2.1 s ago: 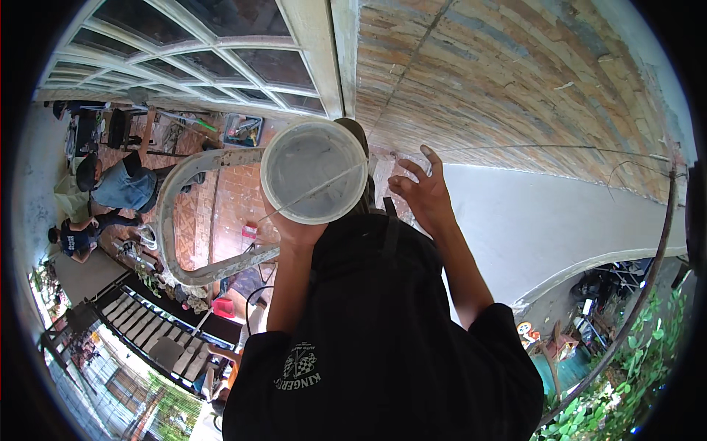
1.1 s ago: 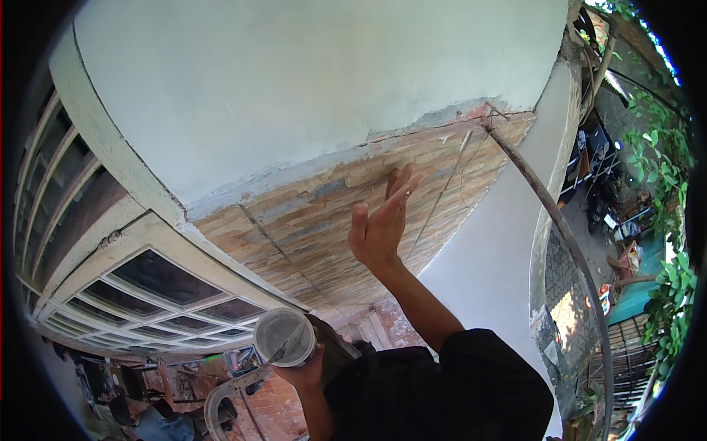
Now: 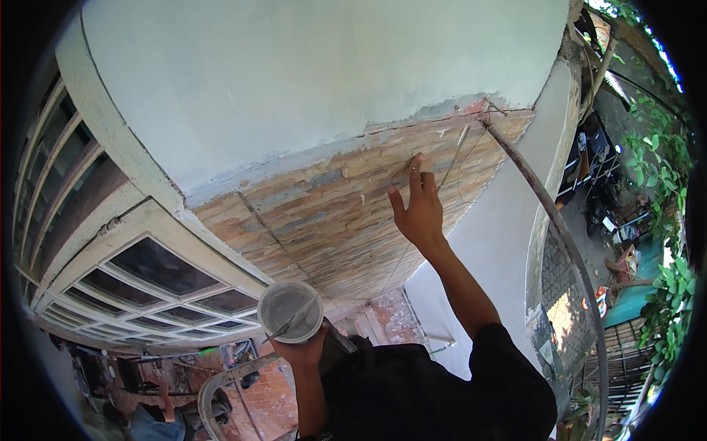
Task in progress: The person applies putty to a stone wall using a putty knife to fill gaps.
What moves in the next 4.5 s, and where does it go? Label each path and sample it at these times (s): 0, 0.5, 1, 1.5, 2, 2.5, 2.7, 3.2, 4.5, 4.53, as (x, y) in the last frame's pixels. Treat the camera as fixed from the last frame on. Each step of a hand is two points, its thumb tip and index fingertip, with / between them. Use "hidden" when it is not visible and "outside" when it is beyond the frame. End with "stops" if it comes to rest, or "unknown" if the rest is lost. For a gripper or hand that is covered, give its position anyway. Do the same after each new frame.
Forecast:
white and blue putty tub: (291, 313) (312, 297) (308, 294) (321, 286) (315, 267) (347, 244) (348, 257) (356, 269) (341, 273) (341, 274)
metal putty knife: (287, 324) (321, 318) (332, 284) (354, 264) (343, 221) (385, 136) (393, 143) (427, 142) (387, 132) (386, 132)
left hand: (266, 323)/(287, 298) (261, 300)/(286, 270) (259, 300)/(286, 274) (274, 294)/(304, 268) (269, 281)/(303, 256) (306, 252)/(344, 234) (309, 264)/(342, 248) (316, 273)/(350, 258) (304, 282)/(334, 266) (304, 282)/(333, 266)
right hand: (395, 189)/(421, 155) (334, 336)/(316, 313) (338, 263)/(341, 265) (361, 249)/(343, 250) (359, 215)/(347, 194) (405, 152)/(392, 136) (410, 160)/(387, 154) (447, 164)/(427, 145) (405, 156)/(389, 136) (403, 156)/(387, 136)

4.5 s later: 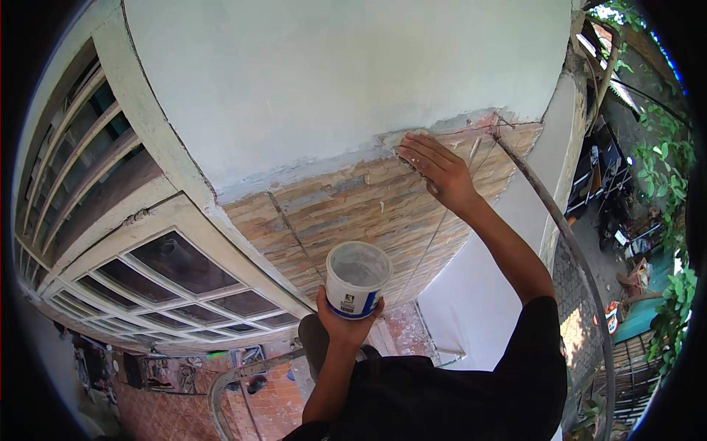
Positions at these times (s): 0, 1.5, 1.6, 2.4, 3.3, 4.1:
white and blue putty tub: (357, 280) (415, 251) (417, 251) (372, 274) (398, 252) (388, 268)
metal putty knife: (402, 146) (459, 222) (461, 223) (416, 163) (436, 150) (434, 153)
left hand: (321, 287)/(350, 272) (406, 248)/(430, 248) (407, 248)/(430, 249) (333, 272)/(363, 263) (362, 249)/(395, 243) (353, 267)/(385, 259)
right hand: (418, 168)/(403, 149) (461, 238)/(459, 224) (463, 241)/(461, 226) (436, 169)/(412, 153) (436, 170)/(432, 155) (447, 176)/(438, 154)

